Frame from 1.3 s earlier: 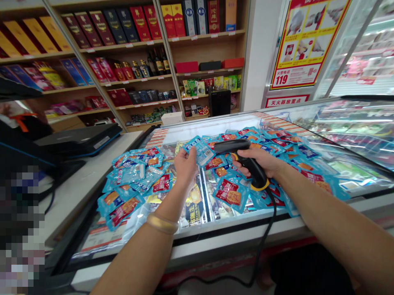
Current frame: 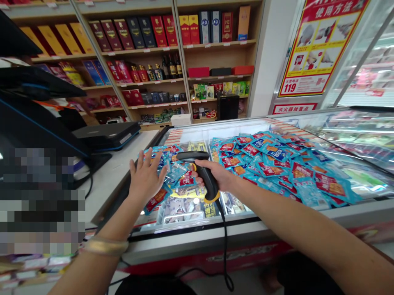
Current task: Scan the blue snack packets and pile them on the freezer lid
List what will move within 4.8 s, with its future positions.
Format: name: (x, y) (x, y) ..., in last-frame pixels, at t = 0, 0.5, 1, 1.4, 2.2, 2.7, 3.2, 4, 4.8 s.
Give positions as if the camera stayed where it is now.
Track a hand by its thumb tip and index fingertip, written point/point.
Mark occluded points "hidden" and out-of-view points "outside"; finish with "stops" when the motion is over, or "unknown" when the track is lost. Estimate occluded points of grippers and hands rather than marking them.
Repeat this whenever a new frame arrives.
black and yellow barcode scanner: (204, 170) (263, 147) (264, 149) (261, 153) (262, 154) (222, 156) (197, 173) (262, 146) (261, 149)
blue snack packet: hidden hidden (226, 157) (218, 147) (222, 148) (153, 153) hidden hidden hidden
blue snack packet: hidden hidden hidden hidden hidden hidden hidden (227, 145) (219, 148)
left hand: (166, 165)/(162, 152) (228, 160)/(224, 144) (225, 161)/(227, 155) (220, 151)/(221, 151) (218, 153)/(217, 149) (164, 157)/(166, 148) (170, 169)/(163, 157) (224, 147)/(216, 137) (215, 148)/(216, 154)
right hand: (193, 161)/(194, 169) (254, 137)/(252, 143) (256, 139)/(255, 144) (253, 146)/(252, 152) (254, 147)/(253, 153) (211, 147)/(212, 154) (185, 163)/(188, 170) (253, 136)/(252, 142) (254, 140)/(253, 145)

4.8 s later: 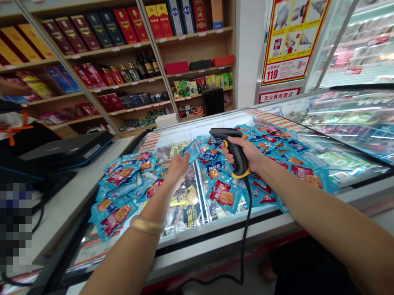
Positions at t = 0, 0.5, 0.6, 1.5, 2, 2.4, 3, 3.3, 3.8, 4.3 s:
black and yellow barcode scanner: (235, 148) (232, 154) (232, 154) (231, 154) (205, 159) (165, 185) (173, 178) (203, 160) (237, 144) (236, 148)
blue snack packet: (191, 152) (194, 154) (194, 154) (194, 155) (118, 166) hidden hidden hidden hidden hidden
left hand: (188, 152)/(190, 159) (193, 156)/(190, 159) (193, 156)/(190, 160) (195, 157)/(195, 157) (123, 169)/(128, 157) (132, 193)/(121, 176) (125, 190)/(113, 176) (124, 190)/(108, 179) (205, 162)/(197, 146) (205, 155)/(206, 153)
right hand: (225, 139)/(225, 145) (222, 146)/(222, 153) (221, 147)/(221, 154) (220, 148)/(221, 155) (194, 151)/(196, 158) (151, 177)/(154, 186) (159, 169)/(162, 177) (192, 149)/(194, 158) (228, 134)/(227, 140) (227, 139)/(227, 146)

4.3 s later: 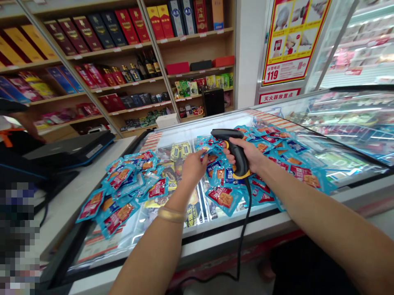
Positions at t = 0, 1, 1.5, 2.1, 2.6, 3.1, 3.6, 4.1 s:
black and yellow barcode scanner: (236, 148) (235, 151) (215, 151) (158, 184) (166, 176) (226, 146) (236, 148) (235, 151)
blue snack packet: (209, 156) (203, 146) (139, 162) hidden hidden hidden hidden hidden
blue snack packet: hidden hidden hidden hidden hidden hidden (209, 162) (196, 151)
left hand: (206, 155)/(206, 153) (204, 145)/(203, 153) (142, 157)/(146, 146) (138, 179)/(129, 165) (138, 176)/(129, 162) (202, 162)/(195, 146) (207, 165)/(208, 161) (194, 150)/(197, 154)
right hand: (227, 139)/(227, 146) (225, 142)/(227, 150) (205, 141)/(207, 150) (145, 176)/(147, 184) (153, 166)/(156, 175) (217, 136)/(217, 143) (227, 139)/(227, 145) (225, 142)/(225, 149)

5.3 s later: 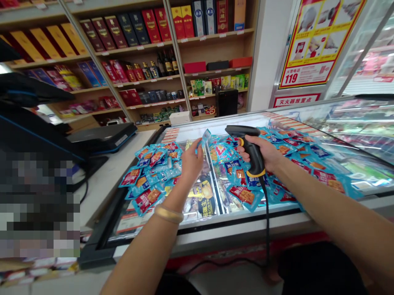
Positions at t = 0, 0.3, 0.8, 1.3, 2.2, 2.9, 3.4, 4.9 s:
black and yellow barcode scanner: (251, 147) (210, 156) (192, 170) (240, 145) (252, 145) (249, 155) (248, 156) (184, 169)
blue snack packet: (204, 139) (149, 154) hidden hidden hidden hidden hidden hidden
blue snack packet: (243, 195) (243, 195) (243, 195) (243, 195) (224, 166) (209, 148) hidden hidden
left hand: (200, 146)/(201, 140) (151, 154)/(154, 144) (158, 165)/(155, 156) (239, 184)/(235, 157) (229, 163)/(230, 160) (212, 151)/(203, 149) unknown
right hand: (242, 137)/(241, 144) (199, 147)/(200, 154) (183, 160)/(185, 166) (232, 133)/(231, 140) (245, 135)/(244, 141) (240, 146)/(239, 153) (239, 147)/(238, 155) (176, 160)/(176, 167)

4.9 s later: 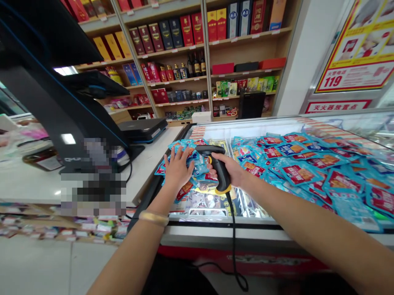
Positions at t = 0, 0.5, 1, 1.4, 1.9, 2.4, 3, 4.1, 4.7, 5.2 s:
black and yellow barcode scanner: (217, 164) (289, 145) (292, 151) (290, 158) (286, 162) (287, 162) (221, 159) (288, 150) (287, 154) (286, 158)
blue snack packet: (257, 168) (257, 168) (250, 159) (242, 147) (240, 149) (236, 146) (186, 150) hidden hidden hidden
blue snack packet: hidden hidden (253, 174) (253, 174) (253, 174) (253, 174) (253, 174) (253, 174) (255, 171) (243, 152)
left hand: (192, 161)/(189, 148) (257, 170)/(255, 156) (250, 157)/(250, 157) (247, 149)/(240, 149) (236, 147)/(234, 150) (236, 146)/(236, 148) (187, 152)/(180, 144) (248, 169)/(247, 152) (251, 181)/(260, 159) (244, 151)/(243, 150)
right hand: (211, 154)/(211, 161) (279, 135)/(277, 141) (284, 140)/(283, 147) (281, 147)/(279, 154) (275, 154)/(274, 163) (277, 152)/(274, 160) (213, 149)/(213, 156) (278, 139)/(276, 145) (277, 144)/(276, 149) (276, 147)/(272, 154)

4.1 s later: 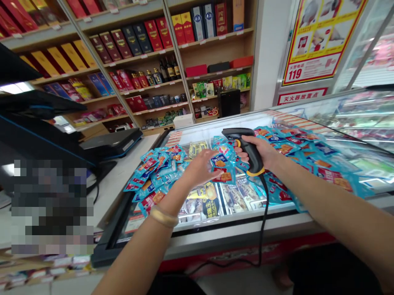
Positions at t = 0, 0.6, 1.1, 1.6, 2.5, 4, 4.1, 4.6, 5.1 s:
black and yellow barcode scanner: (248, 147) (248, 152) (247, 155) (245, 158) (214, 158) (253, 151) (251, 152) (251, 155) (249, 158)
blue snack packet: (223, 175) (224, 172) (210, 156) (212, 155) (158, 147) hidden hidden hidden hidden
left hand: (218, 171)/(217, 153) (223, 181)/(229, 159) (211, 154)/(212, 153) (216, 156)/(214, 156) (163, 146)/(161, 140) (214, 155)/(210, 152) (215, 155)/(209, 152) (215, 153)/(210, 153) (216, 155)/(211, 154)
right hand: (238, 138)/(238, 144) (239, 143)/(238, 148) (237, 147)/(236, 153) (235, 150)/(235, 158) (204, 148)/(204, 155) (243, 142)/(243, 148) (242, 144)/(242, 150) (239, 149)/(241, 154) (238, 151)/(239, 158)

